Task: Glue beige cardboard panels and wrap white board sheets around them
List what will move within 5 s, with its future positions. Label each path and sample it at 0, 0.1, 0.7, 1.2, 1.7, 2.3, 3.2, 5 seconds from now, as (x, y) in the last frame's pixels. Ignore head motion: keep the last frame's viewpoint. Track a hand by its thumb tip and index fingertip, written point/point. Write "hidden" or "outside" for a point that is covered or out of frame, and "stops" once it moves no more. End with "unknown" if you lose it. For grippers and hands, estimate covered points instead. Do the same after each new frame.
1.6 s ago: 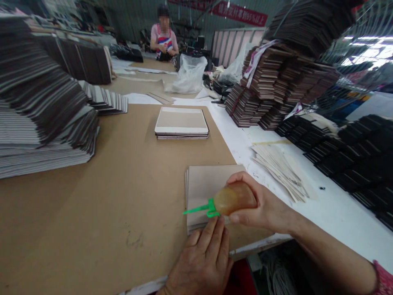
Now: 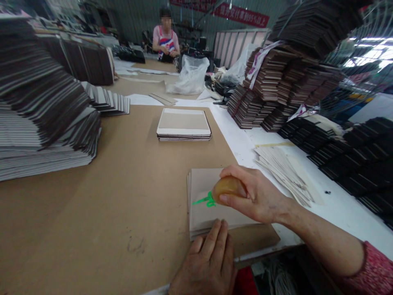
amber glue bottle with green nozzle: (225, 191) (224, 186) (226, 196) (226, 183) (224, 164) (228, 161) (263, 160) (290, 167)
right hand: (222, 197)/(222, 182) (221, 192)/(222, 177) (224, 202)/(223, 189) (222, 186)/(223, 175) (219, 167)/(222, 159) (224, 165)/(226, 156) (256, 164)/(260, 158) (284, 170)/(288, 165)

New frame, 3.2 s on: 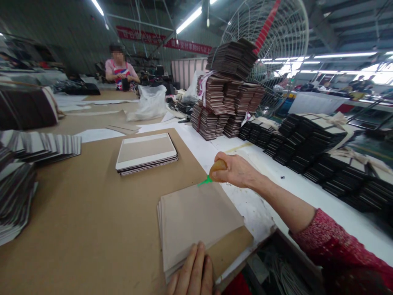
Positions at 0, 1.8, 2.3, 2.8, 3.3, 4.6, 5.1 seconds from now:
amber glue bottle with green nozzle: (217, 170) (239, 170) (238, 170) (238, 171) (244, 176) (254, 184) (272, 205)
right hand: (214, 174)/(217, 167) (237, 173)/(240, 167) (235, 173)/(239, 168) (235, 174)/(238, 168) (242, 181)/(243, 174) (250, 189)/(251, 182) (270, 211)/(268, 201)

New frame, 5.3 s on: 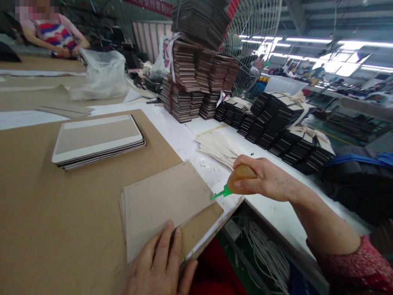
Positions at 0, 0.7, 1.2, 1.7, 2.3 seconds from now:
amber glue bottle with green nozzle: (239, 179) (241, 179) (206, 179) (154, 195) (155, 189)
right hand: (237, 185)/(237, 176) (238, 184)/(237, 176) (200, 185)/(203, 173) (149, 204)/(152, 189) (149, 197)/(153, 184)

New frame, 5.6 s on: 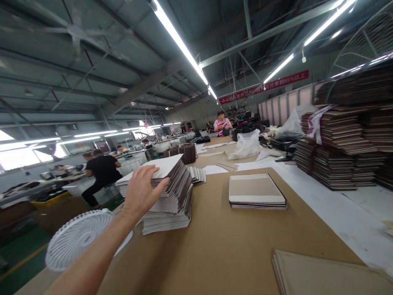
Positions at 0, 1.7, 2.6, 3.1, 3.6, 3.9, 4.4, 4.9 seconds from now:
beige cardboard panel: (335, 279) outside outside (258, 262) (206, 232) (207, 248) (244, 187) (235, 237)
white board sheet: (154, 169) outside stops
left hand: (167, 179)/(161, 171) outside outside unknown

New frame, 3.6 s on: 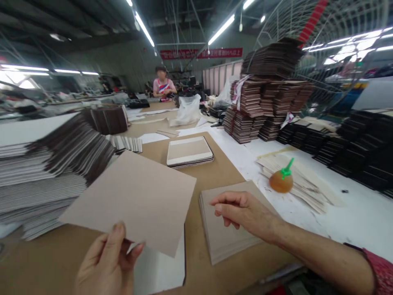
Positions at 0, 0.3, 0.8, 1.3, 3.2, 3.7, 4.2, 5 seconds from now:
beige cardboard panel: (135, 199) (133, 215) (172, 142) (164, 193) (145, 231) (147, 227) (146, 233) (147, 236)
left hand: (121, 228)/(120, 242) (120, 241)/(121, 253) (124, 247)/(120, 226) (113, 263)/(111, 242) unknown
right hand: (215, 209)/(212, 209) (179, 213)/(183, 214) (208, 149)/(212, 152) (202, 181)/(207, 187) (183, 217)/(180, 216) (184, 220)/(183, 219) (182, 219)/(181, 215) (184, 219)/(185, 214)

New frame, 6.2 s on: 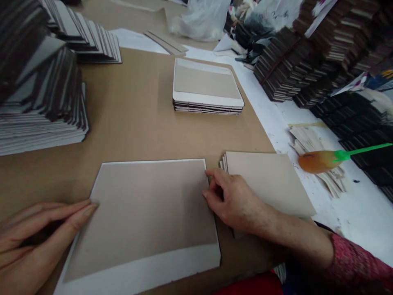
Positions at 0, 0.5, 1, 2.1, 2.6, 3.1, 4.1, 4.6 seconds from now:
beige cardboard panel: (149, 211) (149, 213) (161, 207) (158, 211) (156, 209) (157, 213) (172, 193) (178, 184)
right hand: (209, 191)/(204, 177) (209, 192)/(203, 178) (207, 189)/(203, 178) (211, 191)/(205, 186) (211, 189)/(203, 178) (208, 191)/(206, 199) (226, 220)/(226, 217) (382, 182)/(367, 179)

